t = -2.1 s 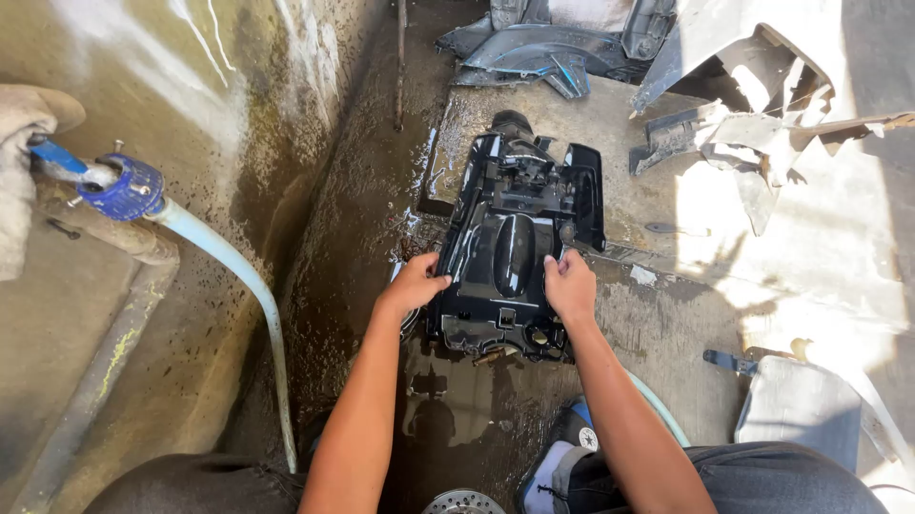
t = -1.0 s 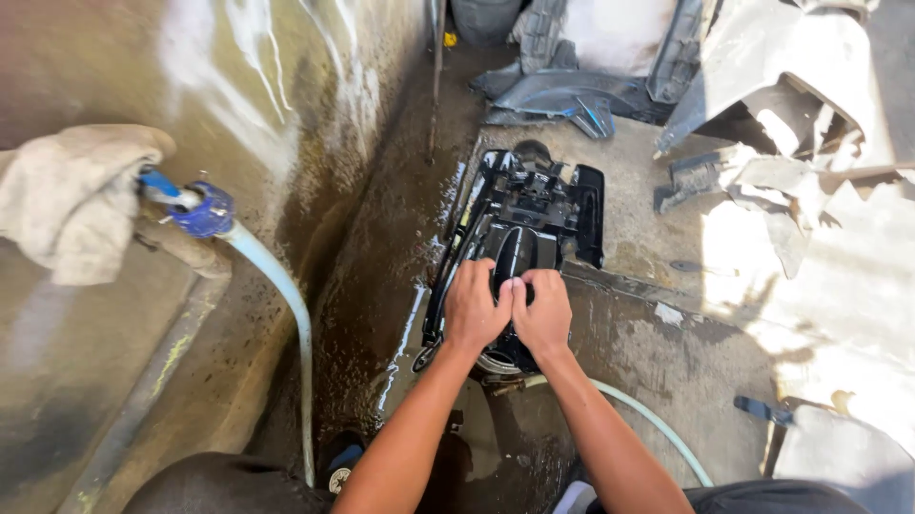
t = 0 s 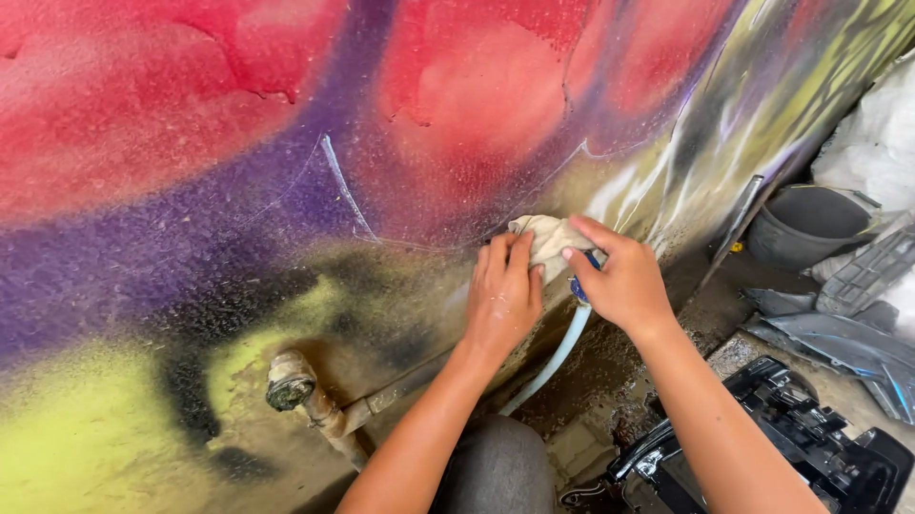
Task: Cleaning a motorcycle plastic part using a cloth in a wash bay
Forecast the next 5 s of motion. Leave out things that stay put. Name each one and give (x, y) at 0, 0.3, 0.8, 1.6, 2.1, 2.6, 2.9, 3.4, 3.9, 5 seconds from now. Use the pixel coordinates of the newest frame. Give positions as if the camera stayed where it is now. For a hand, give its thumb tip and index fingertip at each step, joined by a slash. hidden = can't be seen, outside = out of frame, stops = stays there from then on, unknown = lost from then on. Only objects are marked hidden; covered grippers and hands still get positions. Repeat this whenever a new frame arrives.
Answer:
beige cloth: (548, 243) (547, 227) (632, 292) (729, 403) (696, 374) (708, 393) (727, 404) (706, 402) (701, 401) (701, 381)
left hand: (536, 269)/(531, 236) (539, 245)/(540, 227) (589, 325)/(580, 279) (692, 416)/(696, 412) (684, 371)/(691, 355) (681, 369)/(707, 371) (690, 395)/(704, 377) (702, 384)/(690, 372) (700, 376)/(685, 374) (700, 384)/(697, 331)
right hand: (572, 251)/(576, 217) (572, 227)/(570, 210) (653, 278)/(648, 263) (706, 369)/(694, 358) (694, 357)/(686, 347) (709, 396)/(708, 368) (722, 389)/(719, 366) (732, 370)/(703, 380) (735, 395)/(725, 394) (734, 388)/(780, 357)

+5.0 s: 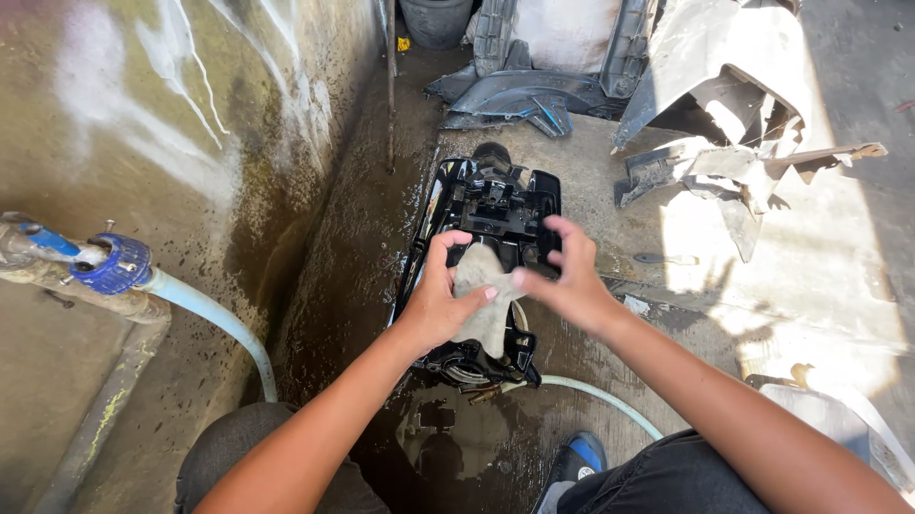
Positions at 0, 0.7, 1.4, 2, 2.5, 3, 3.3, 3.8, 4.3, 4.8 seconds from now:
beige cloth: (483, 294) (505, 297) (488, 248) (477, 232) (469, 254) (465, 278) (472, 269) (472, 272) (472, 272) (464, 275)
left hand: (489, 292)/(466, 238) (487, 314)/(479, 295) (489, 261)/(483, 257) (429, 268)/(432, 238) (430, 267)/(435, 239) (429, 267)/(432, 243) (436, 263)/(430, 245) (442, 268)/(435, 252) (443, 278)/(433, 258) (431, 273)/(433, 259)
right hand: (515, 282)/(545, 223) (513, 311)/(503, 276) (491, 276)/(494, 214) (482, 242)/(476, 233) (473, 266)/(466, 256) (464, 304)/(461, 275) (458, 296)/(455, 281) (518, 262)/(520, 264) (620, 265)/(625, 275) (463, 308)/(466, 259)

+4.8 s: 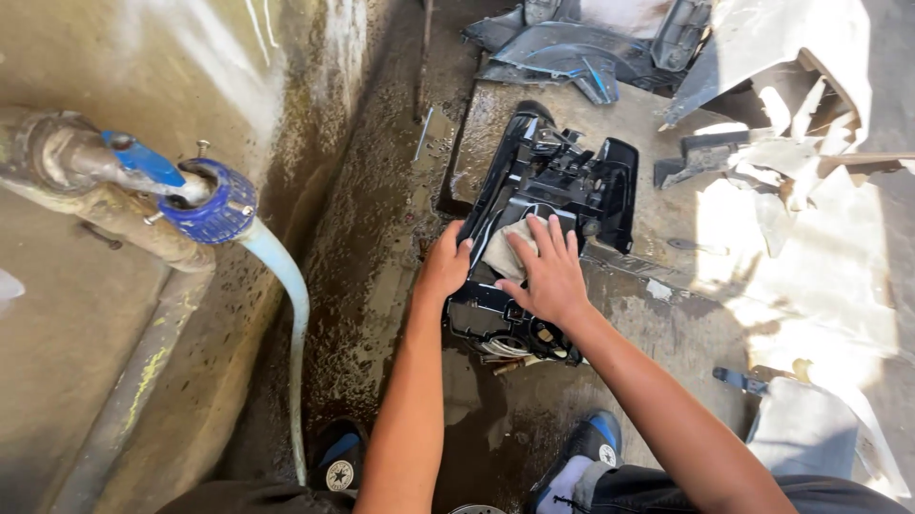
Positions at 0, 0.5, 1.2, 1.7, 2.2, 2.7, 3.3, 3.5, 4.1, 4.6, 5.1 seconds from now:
beige cloth: (509, 248) (488, 276) (490, 283) (506, 202) (479, 258) (505, 237) (528, 199) (521, 206) (521, 211) (502, 249) (496, 296)
left hand: (467, 242)/(470, 226) (461, 240)/(468, 225) (462, 241)/(467, 221) (469, 225)/(476, 206) (466, 224)/(474, 206) (465, 223)/(471, 205) (465, 226)/(472, 207) (467, 226)/(474, 208) (468, 225)/(473, 209) (466, 224)/(472, 207) (458, 220)/(465, 213)
right hand: (501, 283)/(513, 232) (496, 289)/(481, 269) (500, 298)/(485, 276) (511, 223)/(497, 198) (485, 274)/(476, 246) (492, 258)/(494, 231) (524, 218)/(525, 197) (519, 219)/(514, 204) (518, 234)/(517, 208) (507, 265)/(501, 244) (503, 307)/(489, 289)

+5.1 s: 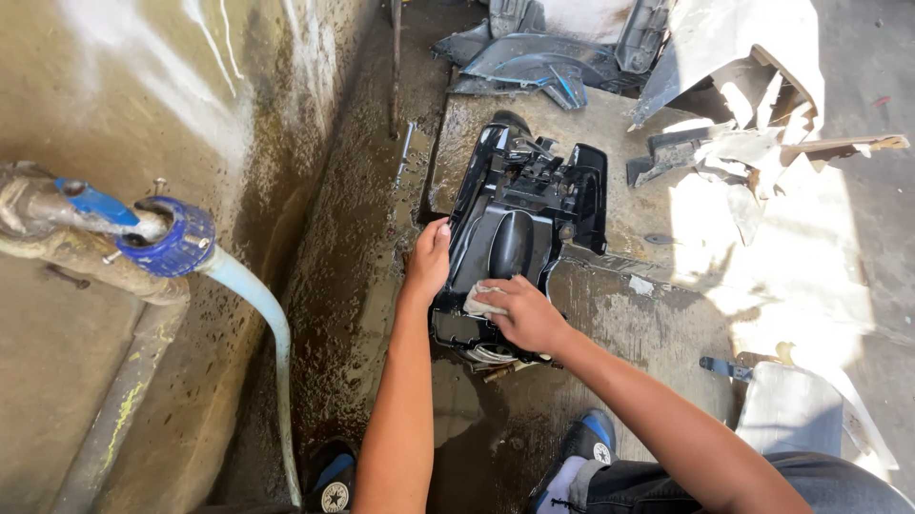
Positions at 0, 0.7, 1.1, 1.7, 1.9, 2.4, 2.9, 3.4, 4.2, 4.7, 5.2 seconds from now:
black plastic motorcycle part: (515, 240) (507, 247) (527, 236) (527, 240) (527, 239) (524, 233) (496, 231) (452, 228) (449, 230) (489, 243) (495, 243)
beige cloth: (485, 300) (513, 237) (523, 253) (526, 225) (524, 213) (492, 274) (512, 277) (482, 213) (478, 225) (491, 279) (505, 282)
left hand: (443, 227)/(450, 220) (465, 251)/(448, 222) (477, 246)/(459, 215) (473, 248)/(456, 219) (473, 248)/(456, 219) (471, 248)/(454, 219) (479, 232)/(442, 204) (474, 236)/(480, 195) (479, 251)/(484, 238) (499, 300)/(508, 288) (498, 294)/(507, 277)
right hand: (493, 311)/(478, 294) (509, 256)/(498, 235) (516, 268)/(512, 243) (523, 236)/(531, 229) (519, 231)/(521, 209) (496, 292)/(488, 275) (511, 258)/(506, 245) (491, 296)/(508, 269) (488, 304)/(485, 288) (513, 305)/(513, 286) (521, 304)/(522, 283)

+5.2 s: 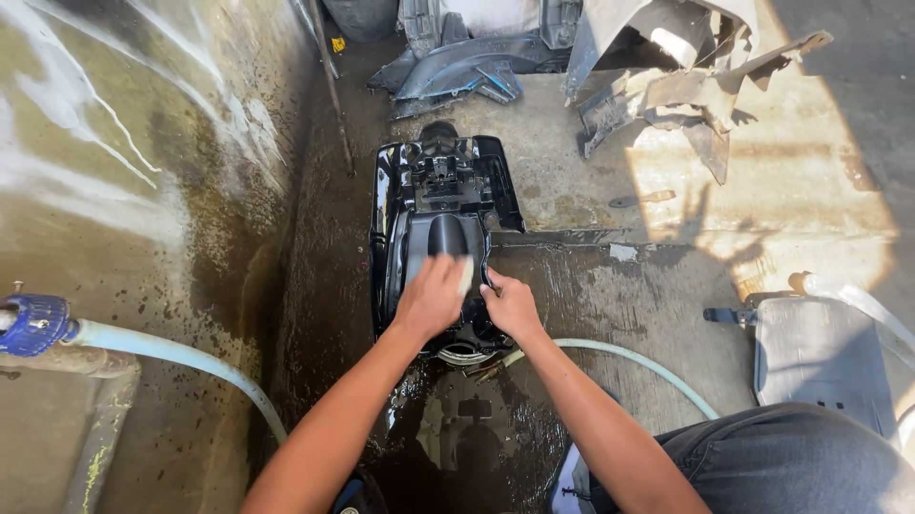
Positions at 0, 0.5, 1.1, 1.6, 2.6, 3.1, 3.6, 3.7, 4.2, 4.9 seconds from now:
black plastic motorcycle part: (445, 243) (446, 242) (446, 242) (445, 244) (446, 256) (432, 257) (436, 250) stops
beige cloth: (460, 276) (446, 242) (443, 246) (455, 263) (474, 332) (447, 265) (407, 328) (407, 334) (455, 323) (415, 335)
left hand: (457, 288)/(461, 270) (471, 227)/(472, 217) (479, 251)/(482, 247) (474, 280)/(479, 264) (492, 341)/(500, 325) (444, 254)/(445, 233) (382, 280)/(369, 266) (383, 282)/(379, 267) (385, 280)/(386, 265) (368, 274)/(386, 268)
right hand: (485, 291)/(483, 271) (487, 291)/(480, 282) (488, 289)/(480, 284) (487, 291)/(481, 285) (485, 277)/(483, 275) (441, 284)/(452, 232) (424, 341)/(397, 326) (427, 344)/(396, 338) (475, 335)/(456, 324) (429, 344)/(404, 338)

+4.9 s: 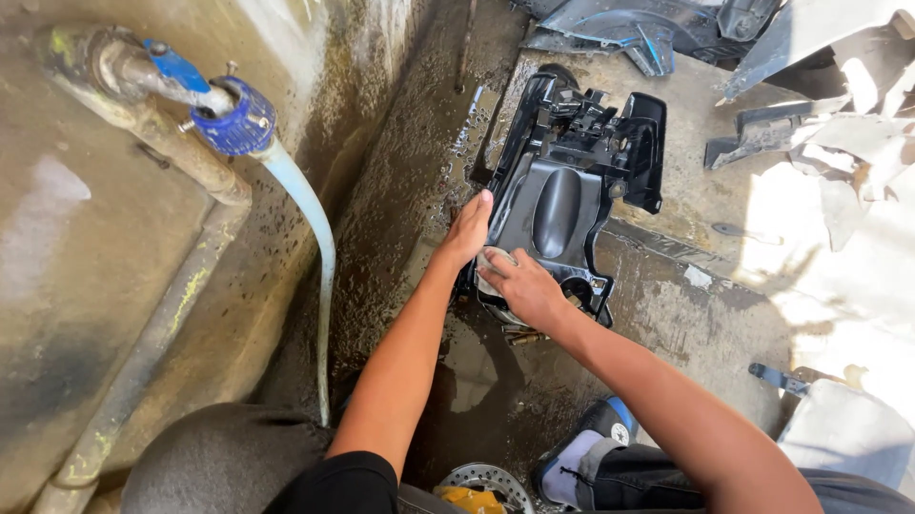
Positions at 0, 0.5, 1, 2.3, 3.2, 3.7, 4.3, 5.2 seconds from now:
beige cloth: (493, 271) (489, 288) (523, 260) (523, 290) (509, 296) (520, 272) (531, 297) (478, 244)
left hand: (484, 193)/(493, 196) (485, 188)/(493, 203) (489, 195)/(492, 199) (503, 228)/(496, 207) (497, 224)/(489, 207) (502, 225)/(494, 207) (500, 227)/(490, 209) (494, 194)/(491, 187)
right hand: (503, 285)/(482, 269) (502, 312)/(481, 293) (523, 277)/(503, 258) (532, 301)/(522, 291) (527, 308)/(499, 290) (533, 295)/(510, 275) (544, 315)/(522, 291) (492, 268)/(478, 237)

